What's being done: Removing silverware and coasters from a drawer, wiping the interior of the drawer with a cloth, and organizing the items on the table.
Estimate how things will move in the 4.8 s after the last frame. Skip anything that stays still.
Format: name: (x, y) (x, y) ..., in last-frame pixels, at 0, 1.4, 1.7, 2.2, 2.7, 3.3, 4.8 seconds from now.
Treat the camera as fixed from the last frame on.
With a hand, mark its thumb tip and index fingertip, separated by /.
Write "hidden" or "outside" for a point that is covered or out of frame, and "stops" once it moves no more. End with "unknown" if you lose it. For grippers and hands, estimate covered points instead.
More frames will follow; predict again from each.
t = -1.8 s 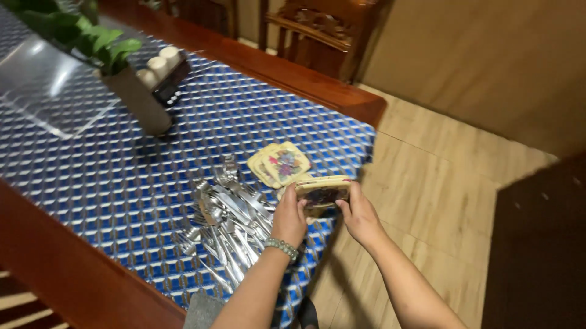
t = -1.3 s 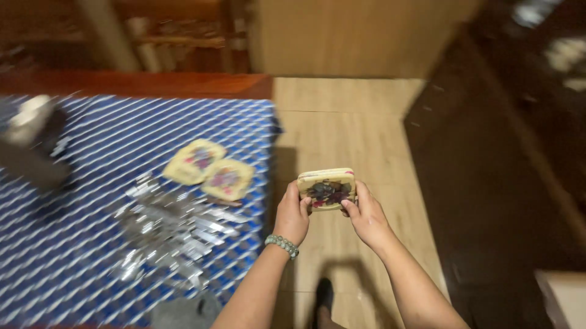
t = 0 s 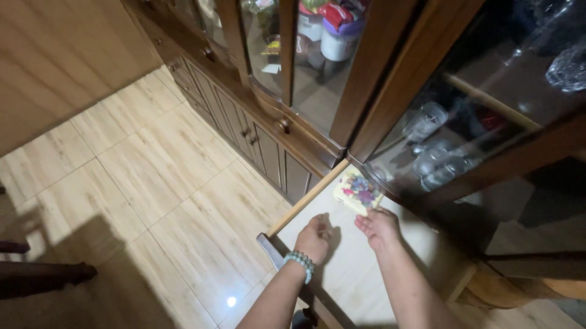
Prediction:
stack of floral coasters: (358, 191) (353, 174) stops
left hand: (326, 232)/(322, 215) (128, 300)/(117, 280) outside outside outside outside outside
right hand: (368, 210)/(364, 207) (170, 249)/(169, 231) outside outside outside outside outside

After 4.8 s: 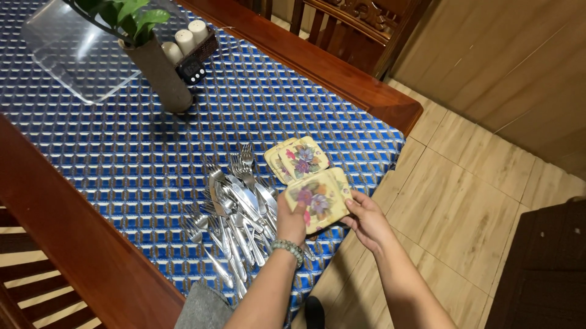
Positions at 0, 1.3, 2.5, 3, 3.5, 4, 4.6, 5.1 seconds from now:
stack of floral coasters: (318, 200) (424, 275) outside outside outside outside hidden hidden
left hand: (304, 201)/(296, 189) (402, 267)/(394, 253) outside outside outside outside (441, 297)/(435, 266) (296, 208)/(291, 195)
right hand: (348, 200)/(341, 194) (436, 297)/(428, 290) outside outside outside outside outside/(478, 318) (340, 195)/(346, 185)

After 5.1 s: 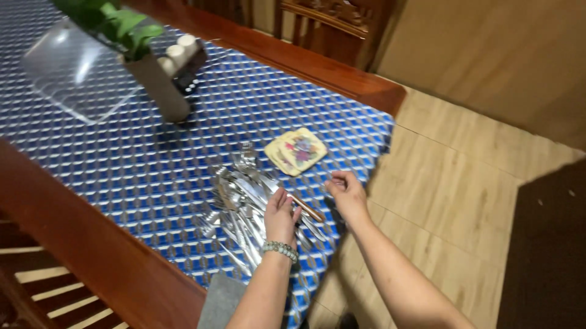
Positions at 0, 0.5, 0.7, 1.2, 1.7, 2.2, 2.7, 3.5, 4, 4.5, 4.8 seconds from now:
stack of floral coasters: (296, 151) (302, 143) (310, 140) (292, 150) (296, 150) (279, 152) (280, 154) (274, 153) (272, 156) (271, 159) (281, 156)
left hand: (288, 199)/(282, 189) (292, 171)/(286, 164) (293, 166)/(286, 159) (279, 163)/(270, 158) (283, 164)/(275, 159) (265, 162)/(255, 156) (264, 162)/(256, 156) (259, 163)/(248, 157) (257, 166)/(245, 161) (255, 168)/(243, 163) (267, 166)/(262, 160)
right hand: (328, 182)/(333, 173) (310, 154)/(327, 128) (328, 138)/(334, 128) (313, 138)/(319, 135) (324, 138)/(324, 137) (308, 136)/(307, 141) (316, 141)/(319, 139) (300, 143)/(311, 132) (296, 150)/(311, 133) (294, 149)/(308, 141) (308, 144)/(303, 139)

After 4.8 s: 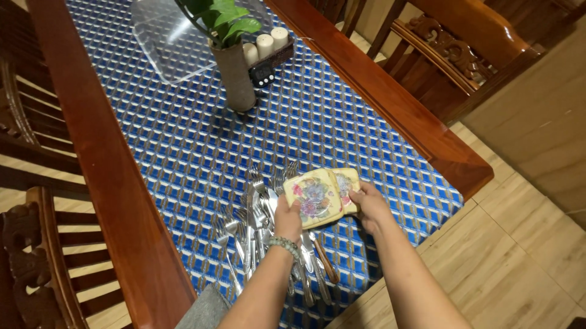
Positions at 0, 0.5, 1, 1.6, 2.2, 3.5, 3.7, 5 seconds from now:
stack of floral coasters: (316, 196) (343, 204) (351, 208) (466, 327) outside hidden hidden hidden
left hand: (298, 200)/(295, 190) (321, 206)/(314, 188) (326, 219)/(323, 189) (415, 293)/(423, 275) outside outside outside outside
right hand: (350, 193)/(346, 184) (351, 207)/(356, 192) (356, 221)/(374, 198) (449, 327)/(463, 307) outside outside outside outside

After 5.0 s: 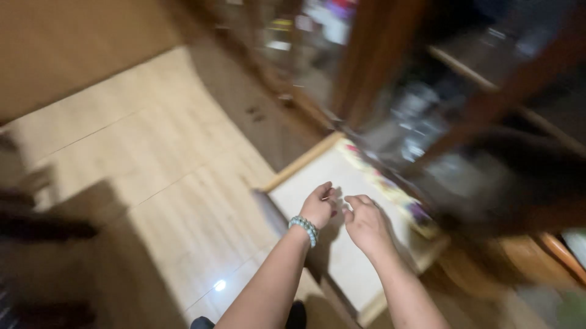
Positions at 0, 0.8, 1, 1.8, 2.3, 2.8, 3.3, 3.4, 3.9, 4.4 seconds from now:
left hand: (333, 198)/(331, 184) outside outside outside outside outside outside outside outside outside
right hand: (346, 210)/(347, 199) outside outside outside outside outside outside outside outside outside

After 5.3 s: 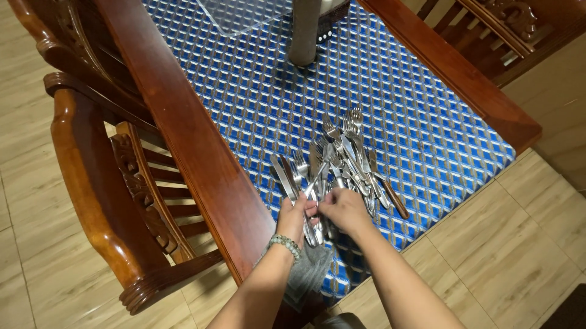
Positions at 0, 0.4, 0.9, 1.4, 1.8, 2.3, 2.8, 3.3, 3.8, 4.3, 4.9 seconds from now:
bunch of silver table knives: (292, 190) (283, 183) (315, 170) (306, 170) (298, 172) (312, 171) (304, 180) (310, 182) (319, 182) (320, 183) (293, 184)
silver table knife: hidden hidden (352, 155) (361, 157) (366, 154) (320, 173) hidden hidden hidden hidden hidden
left hand: (301, 193)/(305, 196) (294, 188)/(292, 190) (320, 189)/(306, 175) (316, 187)/(306, 183) (311, 180)/(306, 183) (322, 172)/(323, 175) (316, 182)/(315, 183) (321, 182)/(319, 185) (331, 185)/(328, 189) (334, 187)/(330, 190) (306, 187)/(302, 180)
right hand: (322, 203)/(331, 204) (324, 199)/(329, 199) (329, 206)/(336, 207) (357, 176)/(362, 178) (371, 163)/(372, 165) (342, 184)/(340, 183) (344, 190)/(355, 190) (348, 187)/(351, 190) (369, 186)/(374, 188) (359, 193)/(360, 196) (370, 190)/(373, 179)

